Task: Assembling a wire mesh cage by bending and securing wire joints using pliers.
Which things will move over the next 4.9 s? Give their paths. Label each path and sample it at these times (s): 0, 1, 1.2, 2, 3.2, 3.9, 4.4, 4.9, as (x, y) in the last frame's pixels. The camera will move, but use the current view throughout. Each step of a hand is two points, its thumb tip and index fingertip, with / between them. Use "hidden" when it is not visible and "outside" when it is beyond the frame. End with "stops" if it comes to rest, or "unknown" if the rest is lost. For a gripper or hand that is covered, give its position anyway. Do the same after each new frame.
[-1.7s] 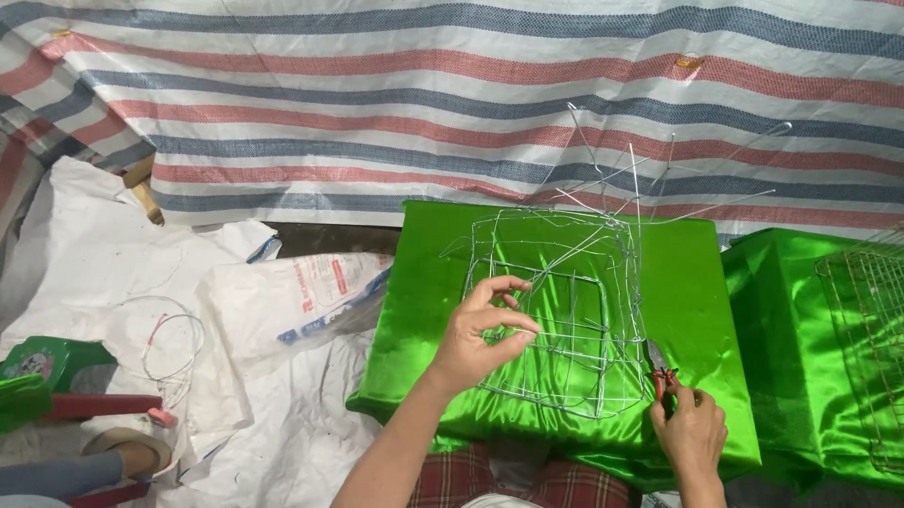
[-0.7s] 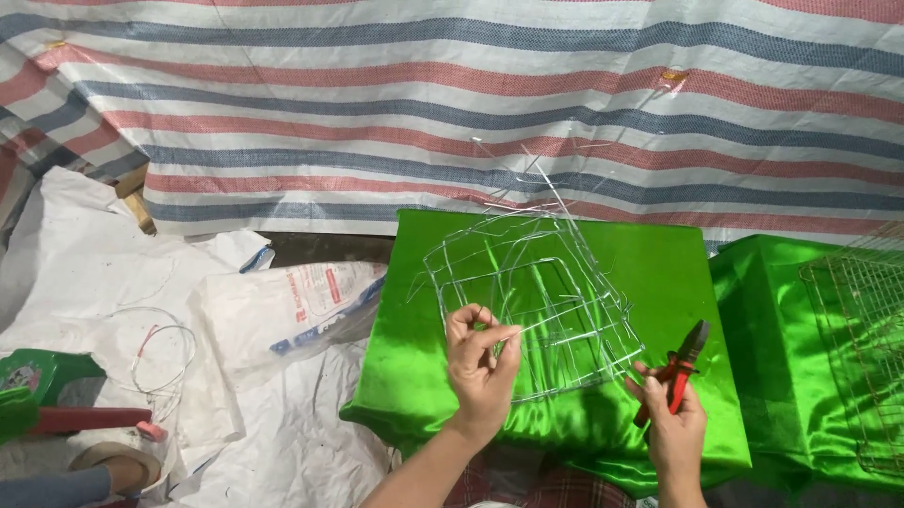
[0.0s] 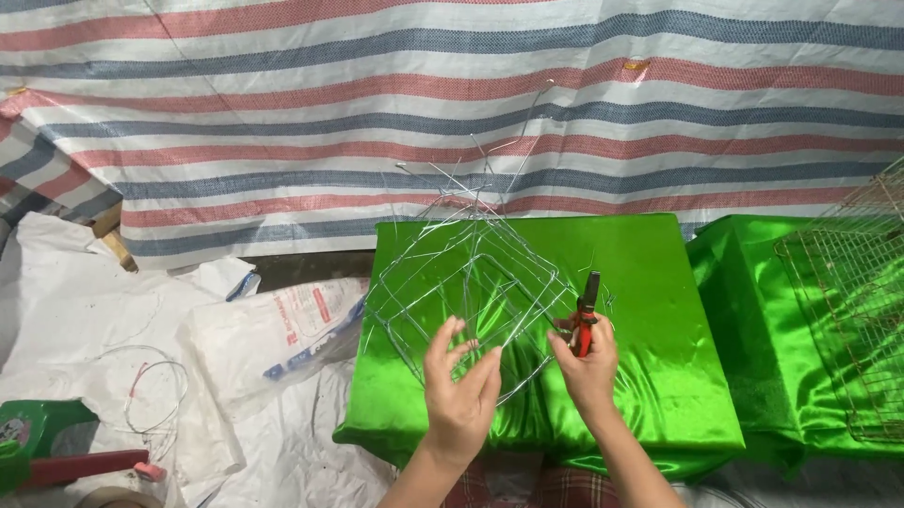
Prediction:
partly built silver wire cage: (472, 299) (466, 320) (466, 321) (467, 322) (475, 324) (464, 330) (484, 347) (487, 346)
red and black pliers: (583, 319) (581, 293) (581, 294) (610, 358) (581, 396) (560, 396) (608, 366) (621, 356)
left hand: (500, 360)/(495, 345) (558, 351)/(540, 358) (550, 347)/(547, 346) (542, 327)/(542, 343) (555, 323)/(553, 337) (540, 317)/(523, 338) (567, 293)/(561, 310) (567, 277)/(561, 298)
right hand: (552, 334)/(562, 339) (562, 317)/(559, 296) (562, 316)/(561, 297) (594, 378)/(580, 356) (545, 411)/(563, 381) (539, 390)/(558, 394) (579, 366)/(588, 340) (608, 377)/(608, 383)

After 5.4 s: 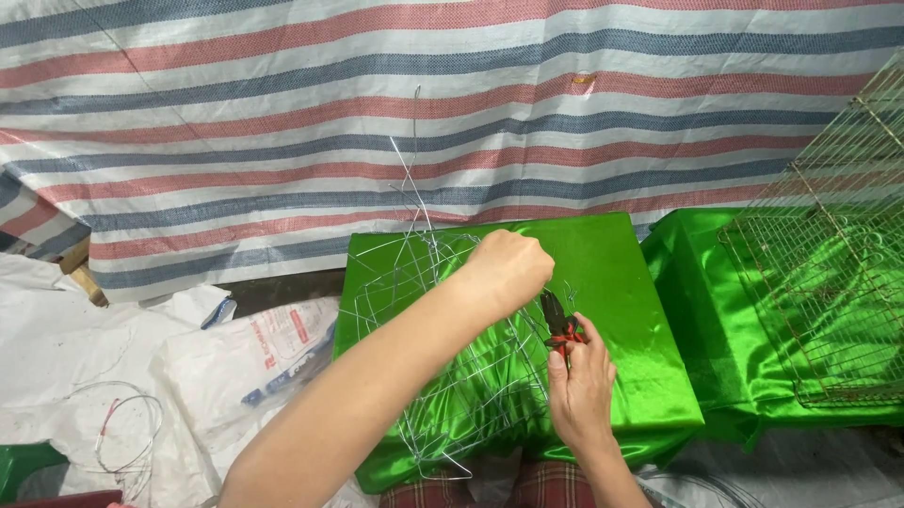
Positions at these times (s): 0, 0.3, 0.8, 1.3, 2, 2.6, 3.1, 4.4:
red and black pliers: (562, 336) (557, 329) (557, 324) (556, 324) (555, 327) (552, 333) (551, 332) (556, 318)
right hand: (557, 355)/(556, 358) (551, 351)/(547, 354) (548, 345)/(546, 349) (546, 343)/(542, 350) (541, 340)/(556, 311) (528, 350)/(538, 337) (529, 362)/(542, 335) (532, 347)/(551, 343)

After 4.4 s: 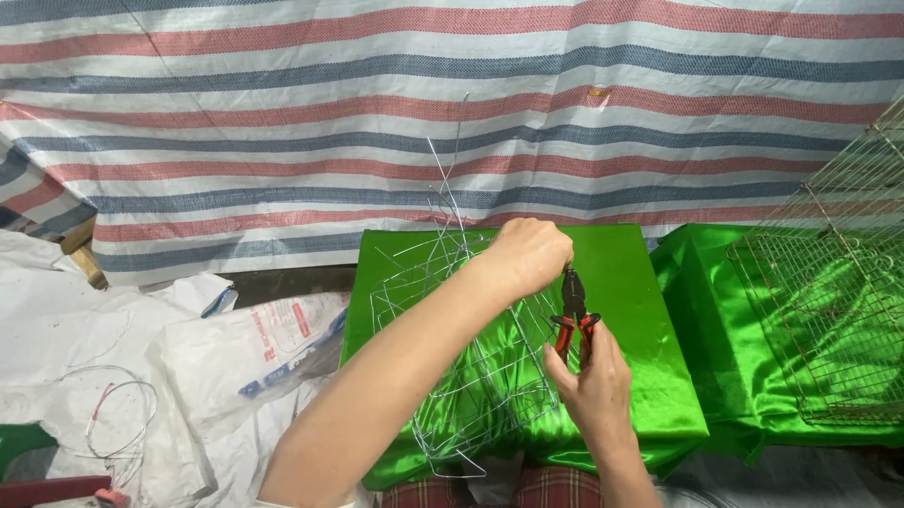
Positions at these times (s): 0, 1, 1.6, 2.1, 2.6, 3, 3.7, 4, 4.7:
red and black pliers: (575, 322) (588, 317) (588, 311) (586, 309) (593, 321) (580, 332) (563, 338) (583, 333) (576, 332)
left hand: (548, 263)/(542, 279) (539, 269)/(544, 277) (543, 270)/(554, 273) (535, 265)/(552, 273) (531, 260)/(547, 263) (525, 256)/(546, 262) (533, 262)/(532, 278) (536, 254)/(535, 269) (539, 279)/(531, 290)
right hand: (550, 349)/(569, 346) (585, 350)/(614, 304) (598, 337)/(615, 296) (580, 333)/(594, 296) (587, 339)/(580, 319) (576, 347)/(568, 341) (554, 352)/(552, 348) (580, 343)/(563, 347) (573, 351)/(570, 351)

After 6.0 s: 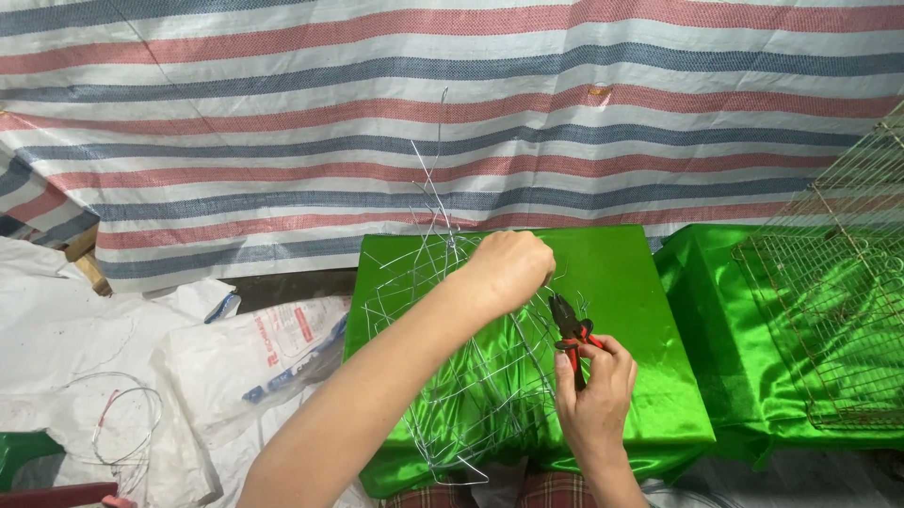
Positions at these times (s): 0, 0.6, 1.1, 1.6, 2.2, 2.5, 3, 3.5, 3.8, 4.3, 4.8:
red and black pliers: (575, 339) (573, 331) (565, 315) (565, 316) (566, 302) (565, 302) (577, 300) (572, 301) (571, 301) (560, 313) (549, 319)
left hand: (528, 265)/(526, 293) (523, 259)/(523, 284) (546, 266)/(534, 273) (533, 250)/(531, 264) (534, 248)/(531, 263) (533, 249)/(533, 262) (527, 251)/(528, 263) (527, 247)/(534, 257) (527, 248)/(536, 259) (526, 253)/(530, 266) (532, 247)/(533, 262)
right hand: (562, 359)/(582, 352) (558, 352)/(577, 344) (553, 334)/(565, 330) (550, 332)/(562, 329) (549, 318)/(563, 315) (551, 319)/(561, 317) (556, 316)/(576, 318) (552, 313)/(573, 316) (555, 316)/(576, 318) (528, 328)/(562, 302) (543, 328)/(540, 322)

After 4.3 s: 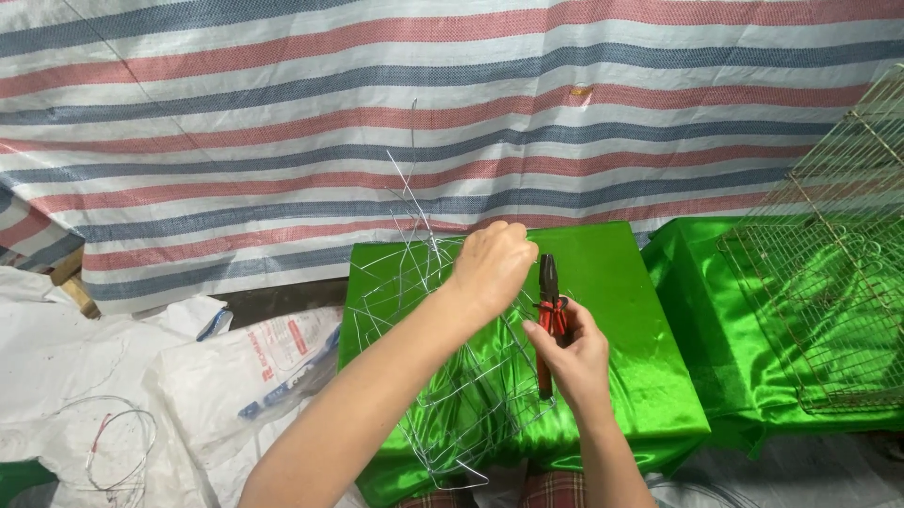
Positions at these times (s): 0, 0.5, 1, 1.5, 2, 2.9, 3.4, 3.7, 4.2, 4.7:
left hand: (514, 254)/(519, 266) (520, 248)/(522, 262) (527, 254)/(532, 258) (533, 258)/(539, 255) (530, 254)/(534, 254) (531, 261)/(535, 256) (536, 264)/(540, 259) (538, 263)/(541, 259) (540, 259)/(541, 260) (532, 264)/(543, 257)
right hand: (521, 327)/(553, 301) (535, 327)/(532, 321) (561, 318)/(526, 313) (562, 322)/(531, 311) (561, 323)/(528, 316) (562, 318)/(511, 313) (563, 322)/(516, 313) (562, 323)/(520, 313) (557, 321)/(530, 344) (549, 319)/(532, 326)

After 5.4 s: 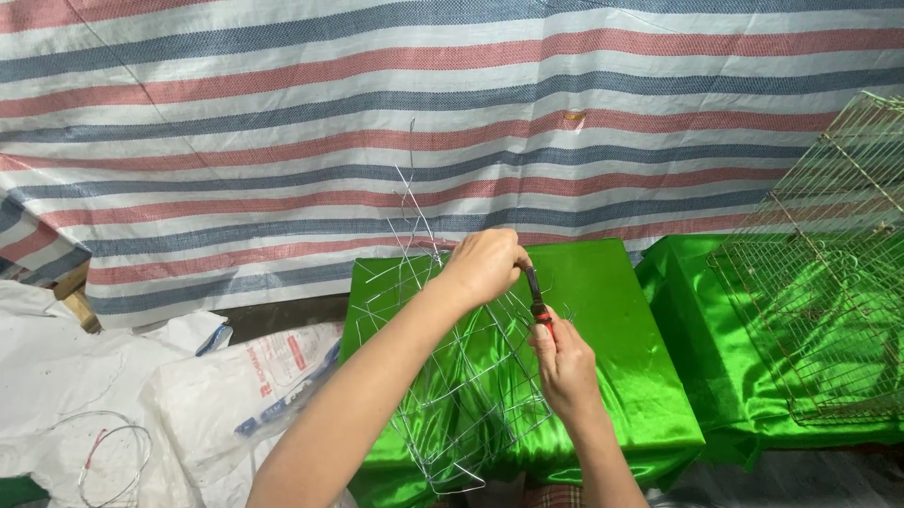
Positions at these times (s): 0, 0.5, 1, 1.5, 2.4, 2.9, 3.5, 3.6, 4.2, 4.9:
red and black pliers: (541, 312) (555, 314) (573, 317) (601, 332) (600, 375) (612, 354) (557, 360) (555, 353) (552, 337) (545, 332)
left hand: (516, 269)/(528, 268) (523, 273)/(534, 270) (518, 269)/(530, 263) (517, 283)/(527, 278) (513, 288)/(539, 285) (531, 288)/(539, 285) (514, 270)/(509, 286) (508, 275)/(509, 285) (513, 267)/(530, 260) (509, 264)/(526, 260)
right hand: (541, 329)/(533, 317) (554, 333)/(567, 303) (570, 336)/(575, 312) (600, 343)/(601, 331) (605, 382)/(602, 383) (617, 362)/(610, 352) (558, 363)/(552, 367) (557, 361)/(550, 357) (549, 344)/(550, 350) (540, 340)/(544, 349)

